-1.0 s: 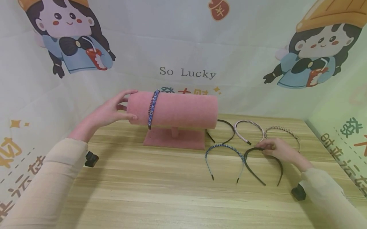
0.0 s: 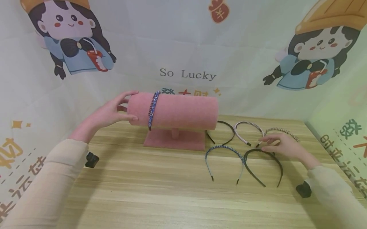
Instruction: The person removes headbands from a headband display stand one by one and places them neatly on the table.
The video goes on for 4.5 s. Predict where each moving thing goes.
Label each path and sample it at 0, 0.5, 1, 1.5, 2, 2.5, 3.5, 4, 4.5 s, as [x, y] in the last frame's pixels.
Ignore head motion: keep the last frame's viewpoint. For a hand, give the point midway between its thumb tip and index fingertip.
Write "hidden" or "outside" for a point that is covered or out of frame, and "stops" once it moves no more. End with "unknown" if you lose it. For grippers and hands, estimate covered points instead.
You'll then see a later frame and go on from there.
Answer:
right hand: [251, 143] [252, 136] [250, 130] [249, 123] [244, 113] [232, 98] [186, 91] [166, 89] [153, 92]

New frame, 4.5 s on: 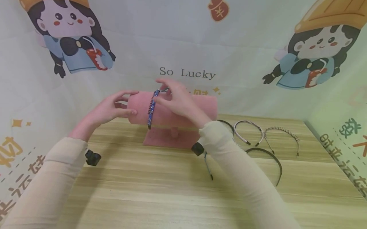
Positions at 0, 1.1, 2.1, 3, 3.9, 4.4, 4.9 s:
blue-purple rhinestone headband: [152, 109] [154, 108] [167, 106] [174, 105] [188, 105] [194, 104] [203, 103]
right hand: [152, 91] [150, 103] [160, 101] [167, 100] [181, 101] [187, 101] [197, 101]

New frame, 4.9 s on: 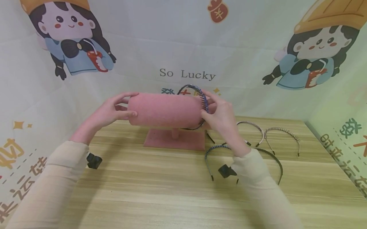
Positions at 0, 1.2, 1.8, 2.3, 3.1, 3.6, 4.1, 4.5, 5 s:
blue-purple rhinestone headband: [203, 104] [214, 102] [215, 100] [214, 99] [218, 108] [233, 121] [252, 135] [264, 145] [284, 155]
right hand: [197, 102] [211, 96] [214, 95] [218, 93] [227, 98] [237, 103] [248, 114] [257, 123] [273, 133]

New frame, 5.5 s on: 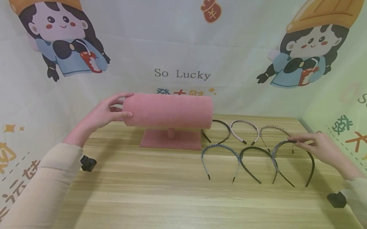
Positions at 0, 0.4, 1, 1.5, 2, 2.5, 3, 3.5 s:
blue-purple rhinestone headband: [294, 160] [305, 168] [302, 173] [299, 168] stops
right hand: [280, 139] [286, 145] [280, 153] [279, 150] [278, 149] stops

